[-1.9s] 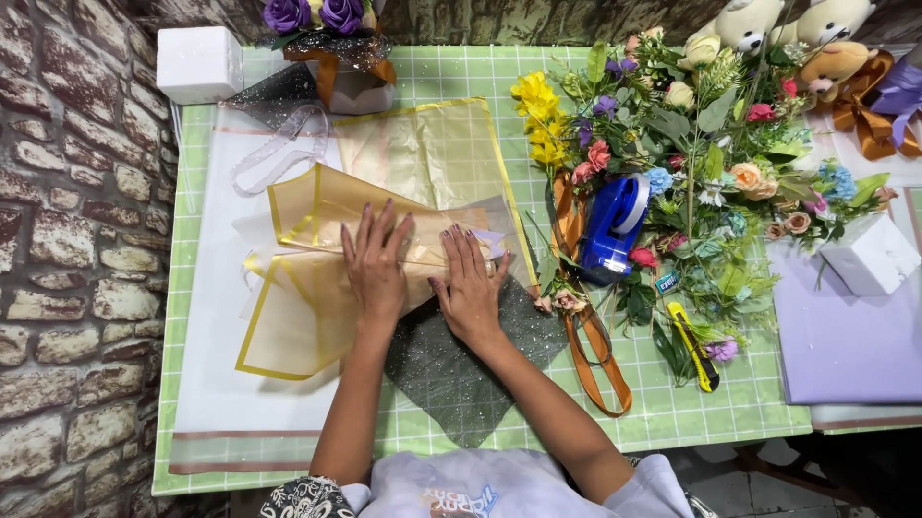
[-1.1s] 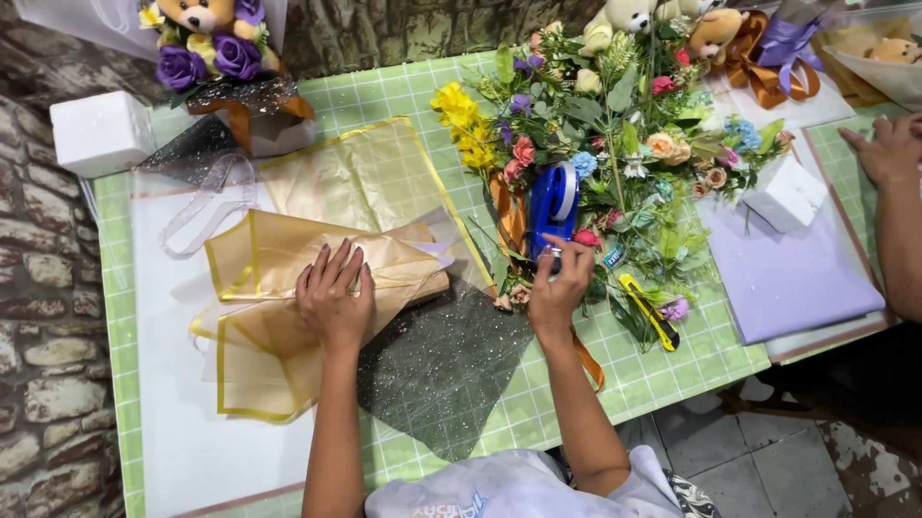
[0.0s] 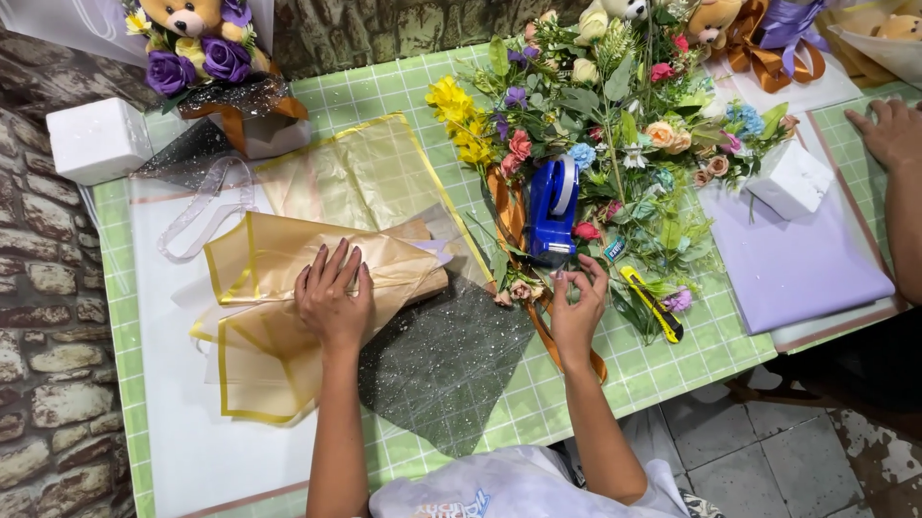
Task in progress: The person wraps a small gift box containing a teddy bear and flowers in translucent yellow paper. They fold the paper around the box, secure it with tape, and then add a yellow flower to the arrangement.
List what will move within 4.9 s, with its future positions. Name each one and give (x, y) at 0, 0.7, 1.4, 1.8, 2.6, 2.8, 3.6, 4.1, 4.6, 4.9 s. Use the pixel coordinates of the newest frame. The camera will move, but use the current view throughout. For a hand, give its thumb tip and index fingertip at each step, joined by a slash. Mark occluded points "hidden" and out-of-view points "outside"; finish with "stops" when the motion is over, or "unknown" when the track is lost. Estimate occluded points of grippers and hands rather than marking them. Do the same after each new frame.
left hand: (363, 267)/(360, 256) (363, 267)/(361, 255) (363, 268)/(361, 255) (360, 270)/(358, 255) (337, 284)/(342, 271) (341, 286)/(346, 284) (343, 282)/(377, 280) (344, 284)/(377, 280) (342, 282)/(375, 279) (366, 278)/(380, 256)
right hand: (560, 274)/(553, 278) (559, 277)/(555, 282) (567, 280)/(562, 283) (524, 260)/(515, 263) (377, 296)/(407, 253) (374, 297)/(401, 257) (379, 305)/(392, 277) (376, 310)/(385, 291) (400, 319)/(414, 289) (417, 296)/(418, 265)

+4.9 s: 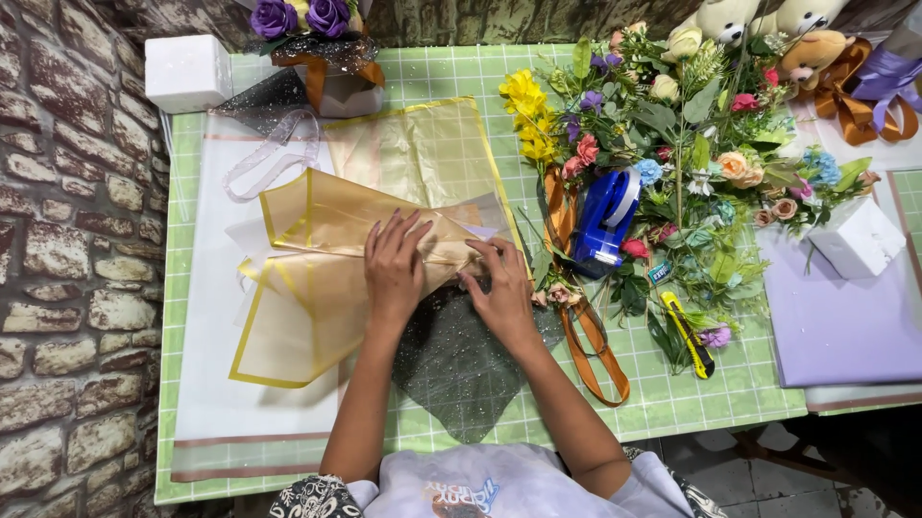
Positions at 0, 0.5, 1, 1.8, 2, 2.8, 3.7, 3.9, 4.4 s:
teddy bear gift box in yellow wrapping paper: (357, 266) (356, 246) stops
strip of clear tape: hidden hidden hidden hidden hidden (605, 296) (535, 245) (486, 210) (443, 207)
left hand: (417, 249)/(435, 230) (446, 230)/(438, 202) (439, 232)/(434, 201) (543, 215)/(560, 203) (591, 235)/(596, 262) (607, 270)/(601, 271) (542, 210)/(541, 206) (491, 179)/(490, 175) (434, 175)/(432, 172)
right hand: (462, 275)/(469, 245) (450, 244)/(454, 209) (453, 227)/(460, 200) (613, 238)/(623, 219) (616, 245)/(609, 242) (614, 324)/(585, 328) (535, 277)/(522, 281) (486, 250)/(480, 239) (449, 238)/(483, 206)

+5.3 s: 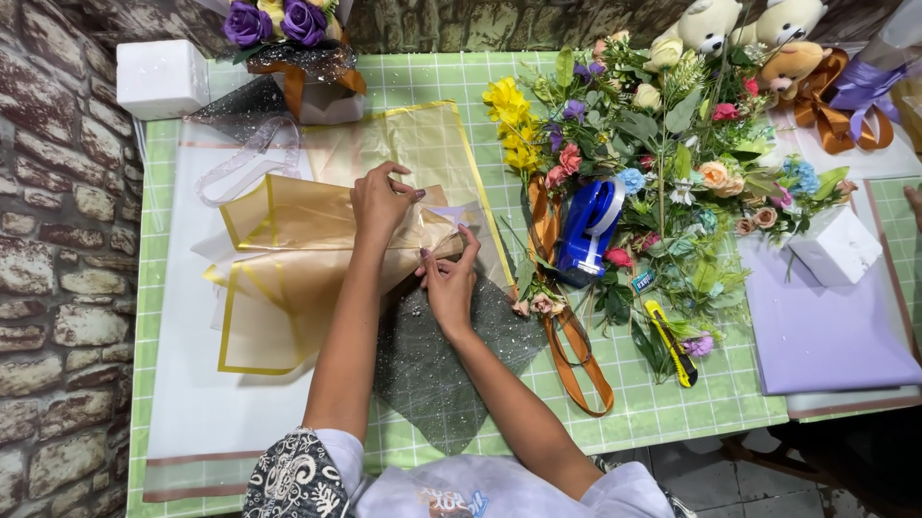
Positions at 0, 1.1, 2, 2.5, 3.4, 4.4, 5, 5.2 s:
teddy bear gift box in yellow wrapping paper: (336, 256) (333, 261) (326, 206) (410, 219) (406, 259) (396, 267) (397, 240) (395, 238)
yellow flower sprig: (507, 104) (507, 104) (507, 104) (507, 104) (507, 104) (510, 116) (484, 150) (485, 150)
orange satin ribbon: (558, 317) (558, 317) (558, 317) (558, 317) (558, 317) (558, 317) (499, 229) (511, 219)
left hand: (417, 198)/(408, 177) (393, 237)/(398, 219) (378, 271)/(364, 254) (410, 292)/(363, 249) (349, 297)/(349, 245) (369, 307)/(373, 232) (362, 245)/(319, 233) (369, 262)/(334, 238)
right hand: (426, 252)/(460, 229) (443, 276)/(434, 198) (427, 263)/(406, 251) (433, 279)/(432, 246) (395, 363)/(396, 330) (534, 182)/(537, 165) (505, 212)/(496, 206) (480, 235)/(491, 230)

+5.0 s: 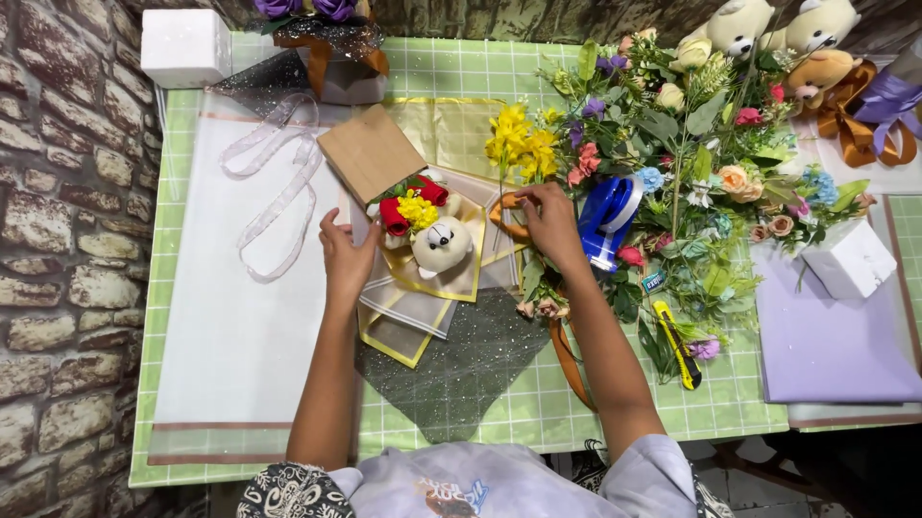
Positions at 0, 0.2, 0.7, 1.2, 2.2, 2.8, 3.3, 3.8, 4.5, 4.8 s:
teddy bear gift box in yellow wrapping paper: (413, 223) (411, 221) (386, 215) stops
yellow flower sprig: (509, 138) (509, 138) (509, 138) (527, 148) (468, 189) (475, 183) (479, 178) (485, 175) (491, 183) (494, 185)
yellow flower sprig: (537, 154) (538, 152) (542, 150) (543, 150) (662, 133) (501, 240) stops
small yellow blossom: hidden hidden (554, 112) (554, 112) (554, 112) (554, 112) (554, 112) (554, 112) (569, 162) (495, 278)
orange satin ribbon: (516, 219) (528, 210) (564, 228) (563, 217) (561, 243) stops
bunch of mixed artificial flowers: (668, 135) (668, 135) (668, 135) (668, 135) (668, 135) (668, 135) (668, 135) (698, 129) (693, 138) (693, 138)
left hand: (378, 226)/(336, 211) (383, 243)/(350, 217) (343, 213)/(340, 183) (492, 277)/(496, 260) (483, 274)/(487, 262) (474, 270)/(482, 262) stops
right hand: (523, 202)/(515, 196) (496, 224)/(507, 219) (505, 187)/(511, 189) (513, 227)/(513, 223) (632, 168)/(647, 155) (546, 234)/(546, 221) (526, 145)/(531, 153) (569, 122)/(571, 109) (562, 170)/(563, 176) (499, 292)/(501, 288)

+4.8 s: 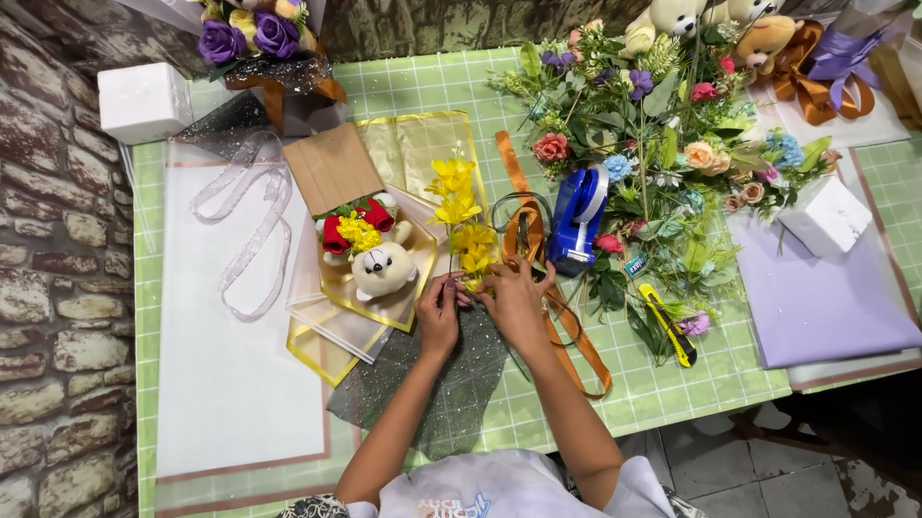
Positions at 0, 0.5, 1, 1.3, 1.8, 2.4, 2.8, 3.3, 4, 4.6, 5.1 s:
yellow flower sprig: (475, 248) (526, 209) (509, 214) stops
small yellow blossom: (475, 283) (485, 277) (495, 272) stops
bunch of mixed artificial flowers: (644, 121) (644, 121) (644, 121) (644, 121) (654, 104) (771, 68) (701, 84) (678, 107) stops
leafy sprig with small purple flowers: (550, 69) (550, 69) (550, 69) (550, 69) (550, 69) (550, 69) (550, 69) (554, 78) (677, 52) (638, 69) (638, 69)
right hand: (480, 297)/(482, 293) (493, 262)/(503, 259) (495, 260)/(498, 241) (631, 222)/(633, 207) (672, 155)/(682, 118) (760, 132)/(818, 78) (679, 156)/(674, 101) (594, 124)/(552, 94) (711, 114)/(695, 43) (716, 132)/(767, 100) (680, 179)/(728, 148)

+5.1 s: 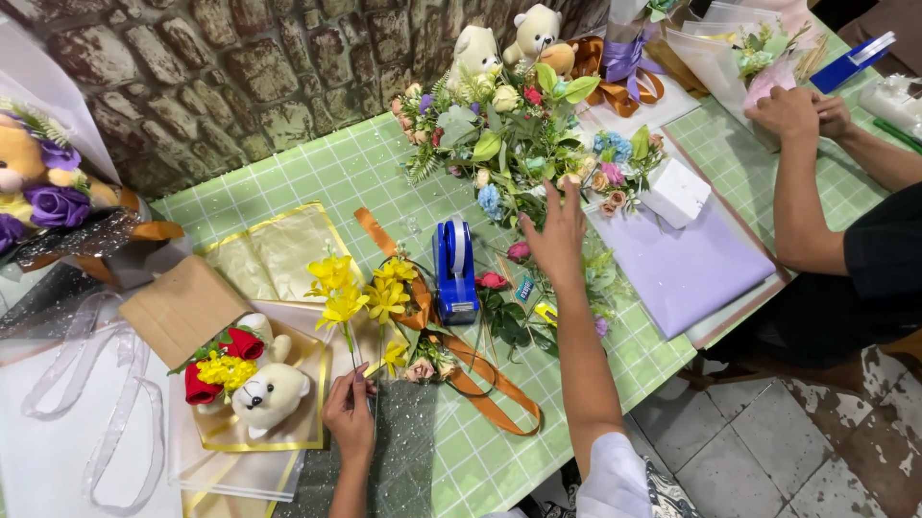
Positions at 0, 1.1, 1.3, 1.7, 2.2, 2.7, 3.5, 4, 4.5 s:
yellow flower sprig: (339, 292) (336, 291) (328, 292) (302, 299) (323, 322) (314, 341) (312, 360) (324, 354) (330, 344)
small yellow blossom: (393, 355) (393, 355) (393, 355) (393, 355) (393, 355) (392, 357) (385, 363) (402, 352) (416, 348)
pink-red rose: (494, 281) (526, 214) (543, 146) (538, 154) stops
left hand: (362, 377)/(363, 365) (360, 379)/(361, 366) (355, 379)/(360, 367) (339, 385)/(352, 375) (341, 416)/(353, 403) (342, 426)/(333, 403) (319, 427)/(330, 415) (328, 422)/(324, 404) (382, 335)/(372, 327)
right hand: (520, 215)/(548, 177) (534, 216)/(516, 220) (494, 207)/(515, 162) (371, 360)/(360, 350) (374, 374)/(365, 371) (382, 383)/(396, 360) (387, 365)/(392, 371) (402, 351)/(405, 360) (417, 348)/(418, 356)

